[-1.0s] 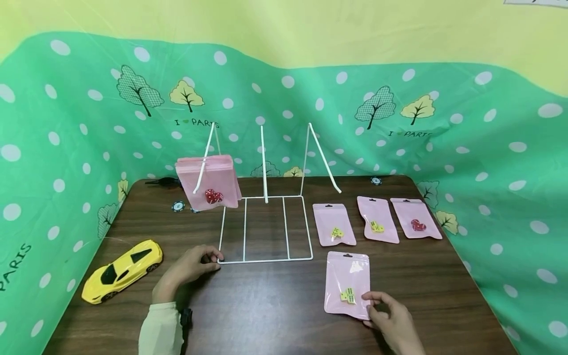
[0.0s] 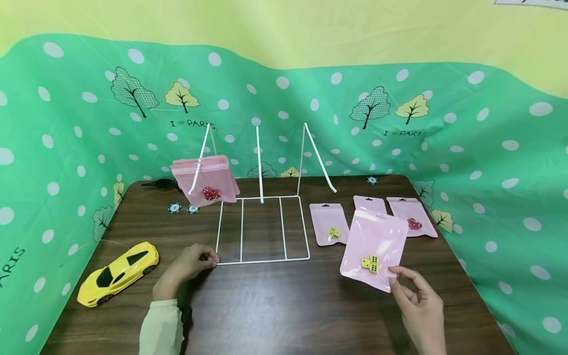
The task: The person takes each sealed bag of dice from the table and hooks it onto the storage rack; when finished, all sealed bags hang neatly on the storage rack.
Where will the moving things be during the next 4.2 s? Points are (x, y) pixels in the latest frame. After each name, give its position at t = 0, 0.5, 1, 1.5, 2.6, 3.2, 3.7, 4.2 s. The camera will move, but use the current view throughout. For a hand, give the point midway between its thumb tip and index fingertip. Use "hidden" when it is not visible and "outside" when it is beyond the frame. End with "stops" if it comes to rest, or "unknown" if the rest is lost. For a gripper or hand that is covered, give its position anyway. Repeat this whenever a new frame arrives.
pink bag of yellow dice: (374, 249) (382, 234) (361, 229) (313, 230) (266, 240) (263, 221) (260, 196) (259, 178)
right hand: (400, 275) (405, 264) (385, 262) (343, 259) (298, 262) (293, 242) (288, 214) (305, 207)

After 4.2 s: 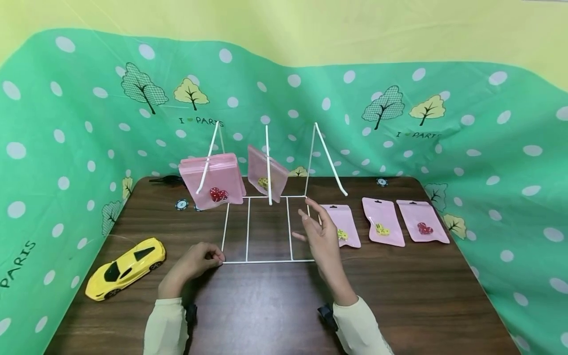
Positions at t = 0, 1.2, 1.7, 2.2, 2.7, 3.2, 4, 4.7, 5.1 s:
pink bag of yellow dice: (343, 226) (343, 226) (343, 226) (343, 226) (343, 226) (343, 226) (338, 226) (349, 218) (360, 205)
right hand: (313, 209) (342, 222) (353, 225) (367, 228) (377, 237) (372, 242) (366, 241) (378, 233) (388, 226)

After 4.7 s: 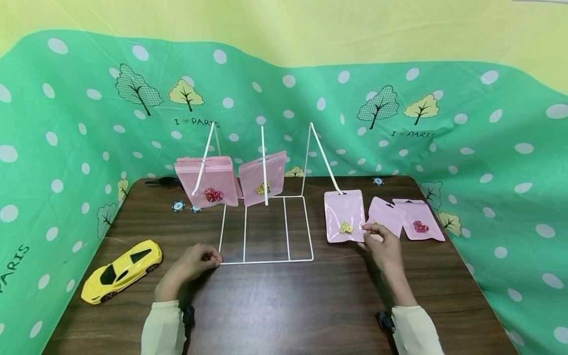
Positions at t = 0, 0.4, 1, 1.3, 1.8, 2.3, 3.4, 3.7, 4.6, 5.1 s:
pink bag of yellow dice: (344, 217) (355, 204) (382, 195) (393, 192) (387, 197) (358, 203) (275, 236) (273, 238) (264, 192) (264, 192)
right hand: (374, 232) (384, 225) (409, 221) (420, 220) (419, 227) (392, 233) (316, 259) (313, 260) (304, 219) (310, 229)

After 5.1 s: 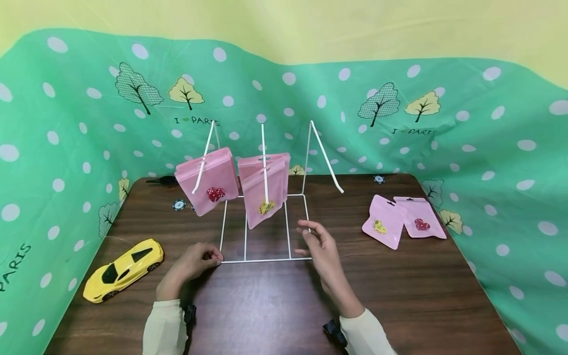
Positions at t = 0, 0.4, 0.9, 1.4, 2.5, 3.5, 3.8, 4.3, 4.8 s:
right hand: (310, 228) (320, 227) (343, 222) (359, 218) (398, 224) (419, 242) stops

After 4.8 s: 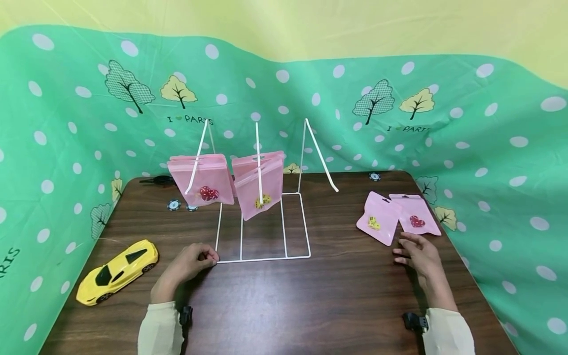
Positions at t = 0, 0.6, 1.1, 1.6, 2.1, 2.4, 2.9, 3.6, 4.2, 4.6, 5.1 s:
pink bag of yellow dice: (379, 218) (379, 218) (377, 217) (374, 216) (370, 214) (369, 213) (368, 213) (370, 218) (383, 208) (386, 202) (377, 219)
right hand: (412, 239) (411, 232) (405, 229) (398, 227) (395, 225) (394, 224) (393, 223) (393, 225) (409, 217) (416, 213) (411, 229)

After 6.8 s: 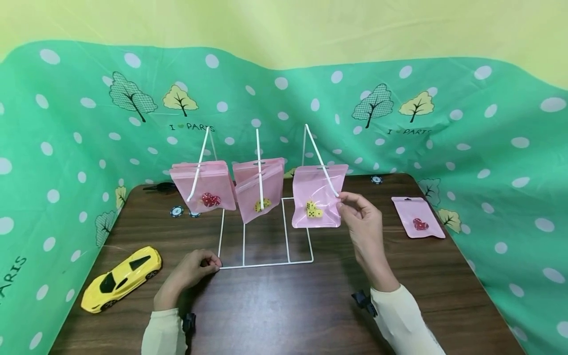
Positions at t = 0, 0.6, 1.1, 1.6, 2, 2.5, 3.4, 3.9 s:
pink bag of yellow dice: (318, 196) (316, 192) (320, 179) stops
right hand: (347, 201) (343, 193) (349, 199) (381, 211) (407, 217) (436, 225) (457, 235) (453, 232)

